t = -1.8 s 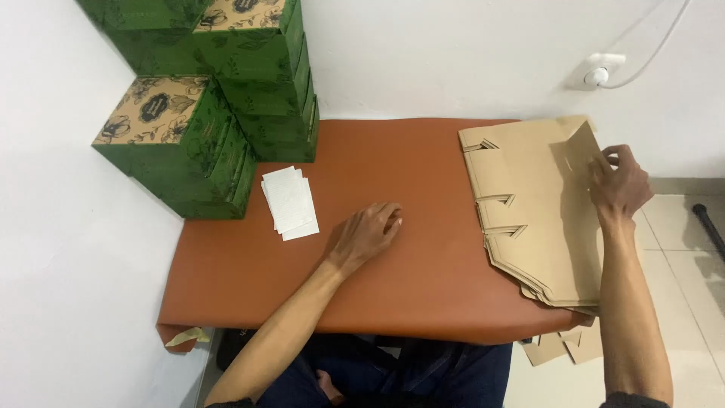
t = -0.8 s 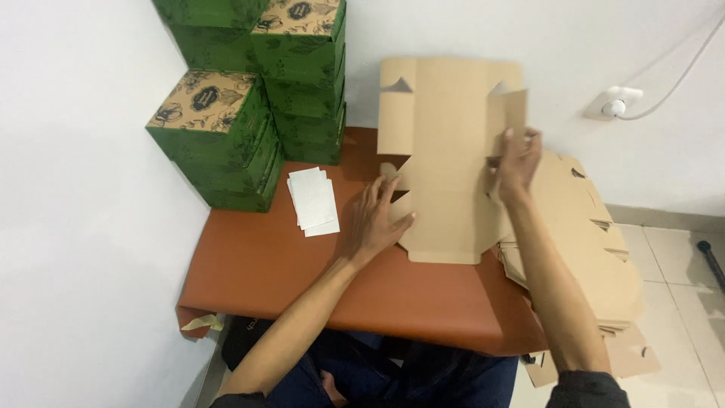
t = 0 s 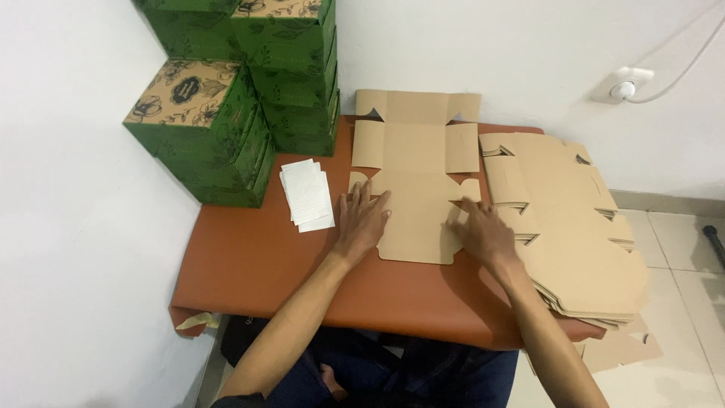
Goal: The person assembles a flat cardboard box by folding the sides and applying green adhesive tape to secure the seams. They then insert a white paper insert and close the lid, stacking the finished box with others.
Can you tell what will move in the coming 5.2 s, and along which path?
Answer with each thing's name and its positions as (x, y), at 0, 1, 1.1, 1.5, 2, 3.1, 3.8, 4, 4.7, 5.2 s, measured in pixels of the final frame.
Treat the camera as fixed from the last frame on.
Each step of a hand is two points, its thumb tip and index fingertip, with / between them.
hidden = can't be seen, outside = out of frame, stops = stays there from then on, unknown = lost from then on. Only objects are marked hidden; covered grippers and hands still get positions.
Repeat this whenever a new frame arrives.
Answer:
left hand: (388, 211)/(389, 193) (387, 215)/(388, 196) (387, 215)/(388, 196) (387, 212)/(384, 198) (366, 192)/(356, 193) (397, 233)/(398, 222) (396, 239)/(405, 195) (374, 237)/(384, 198) (398, 260)/(397, 241) (399, 250)/(399, 237)
right hand: (451, 222)/(463, 200) (422, 234)/(418, 217) (421, 235)/(420, 216) (425, 235)/(421, 220) (427, 236)/(421, 221) (435, 237)/(420, 220) (432, 233)/(438, 199) (463, 231)/(457, 209) (421, 263)/(424, 236) (421, 248)/(425, 232)

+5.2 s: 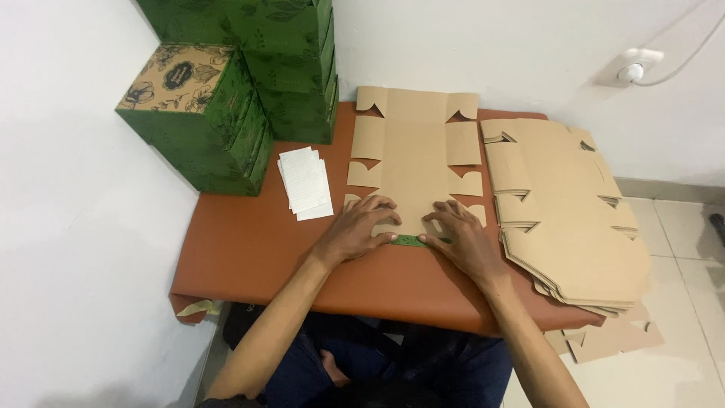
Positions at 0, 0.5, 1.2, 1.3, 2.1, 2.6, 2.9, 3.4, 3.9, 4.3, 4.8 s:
left hand: (397, 238)/(398, 225) (406, 247)/(408, 230) (405, 259)/(406, 246) (405, 260)/(405, 245) (391, 216)/(393, 205) (375, 197)/(365, 174) (403, 218)/(403, 191) (406, 221)/(405, 199) (398, 216)/(407, 176) (376, 203)/(370, 186) (393, 251)/(382, 210)
right hand: (420, 236)/(424, 220) (437, 222)/(438, 207) (441, 203)/(471, 181) (442, 199)/(469, 177) (432, 207)/(423, 195) (431, 209)/(420, 197) (431, 210)/(418, 196) (429, 210)/(414, 195) (424, 211)/(404, 188) (460, 208)/(467, 188) (445, 271)/(445, 216)

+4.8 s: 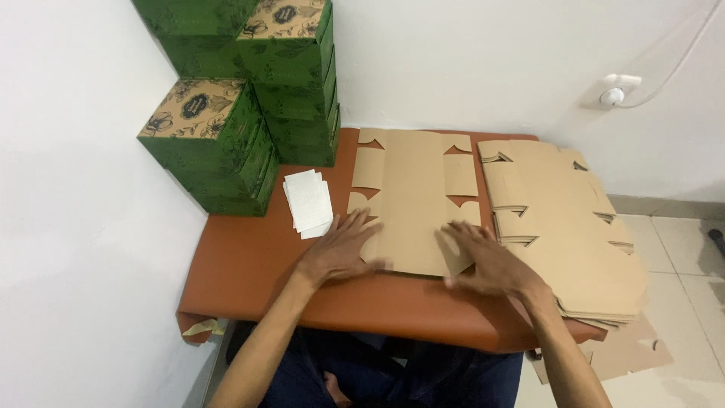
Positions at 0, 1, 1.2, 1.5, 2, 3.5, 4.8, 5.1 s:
flat cardboard box blank with green printed side: (413, 197) (418, 225) (416, 219) (409, 210) (405, 214) (402, 207) (403, 205) (408, 202)
left hand: (394, 266)/(382, 227) (364, 249)/(349, 206) (382, 231)/(357, 199) (373, 207)/(354, 175) (379, 213)/(362, 199) (397, 204)/(382, 173) (397, 221)/(384, 164) (393, 211)/(387, 153)
right hand: (445, 285)/(443, 232) (487, 243)/(494, 241) (462, 206)/(471, 192) (450, 193)/(462, 179) (427, 191)/(443, 182) (399, 217)/(411, 176) (418, 220)/(435, 171) (428, 218)/(446, 155)

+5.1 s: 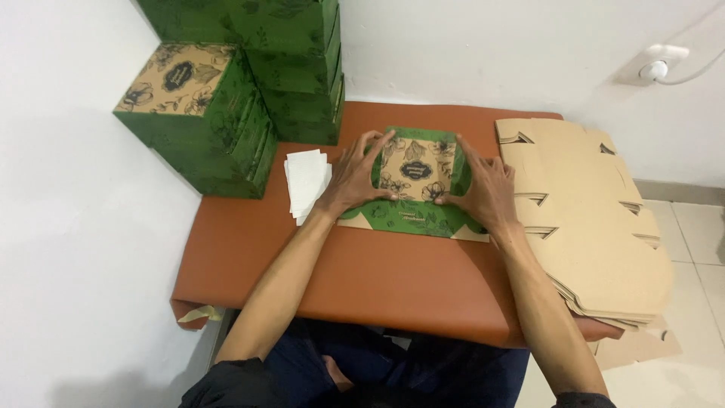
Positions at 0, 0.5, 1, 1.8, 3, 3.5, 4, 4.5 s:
flat cardboard box blank with green printed side: (416, 187) (419, 176) (416, 182) (417, 193) (420, 200) (415, 194) (415, 202) (411, 192)
left hand: (399, 196)/(394, 132) (395, 174)/(375, 117) (383, 181)/(391, 175) (400, 210)/(396, 211) (396, 231)/(406, 212) (405, 216)/(392, 186) (402, 224)/(402, 181) (379, 175)/(398, 166)
right hand: (437, 205)/(460, 136) (457, 177)/(472, 155) (472, 202)/(461, 198) (433, 207)/(438, 201) (427, 192)/(422, 181) (438, 200)/(444, 196) (424, 206)/(428, 171) (427, 212)/(436, 158)

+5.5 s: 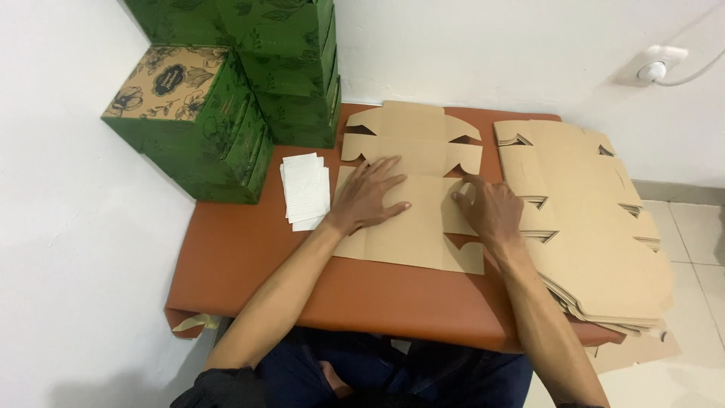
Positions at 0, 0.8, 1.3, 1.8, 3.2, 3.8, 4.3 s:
left hand: (409, 204)/(404, 179) (409, 206)/(410, 181) (410, 208)/(411, 182) (405, 206)/(411, 185) (411, 275)/(396, 239) (367, 264)/(367, 243) (392, 276)/(396, 245)
right hand: (457, 198)/(466, 182) (490, 210)/(494, 198) (454, 251)/(473, 221) (411, 263)/(412, 241) (411, 269)/(415, 240) (471, 275)/(465, 252) (427, 282)/(439, 235)

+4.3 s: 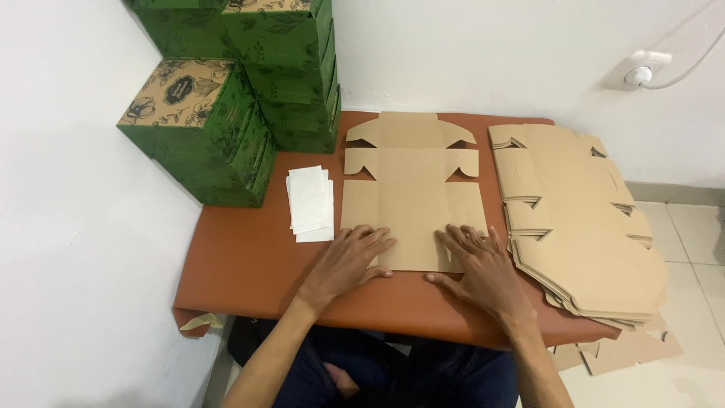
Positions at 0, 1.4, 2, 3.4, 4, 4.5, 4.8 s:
left hand: (391, 274)/(395, 244) (398, 223)/(407, 200) (407, 238)/(405, 207) (411, 275)/(412, 248) stops
right hand: (425, 279)/(436, 234) (423, 221)/(416, 204) (411, 235)/(410, 204) (461, 237)/(465, 212) (460, 218)/(472, 199) (442, 214)/(432, 194) (424, 230)/(418, 207)

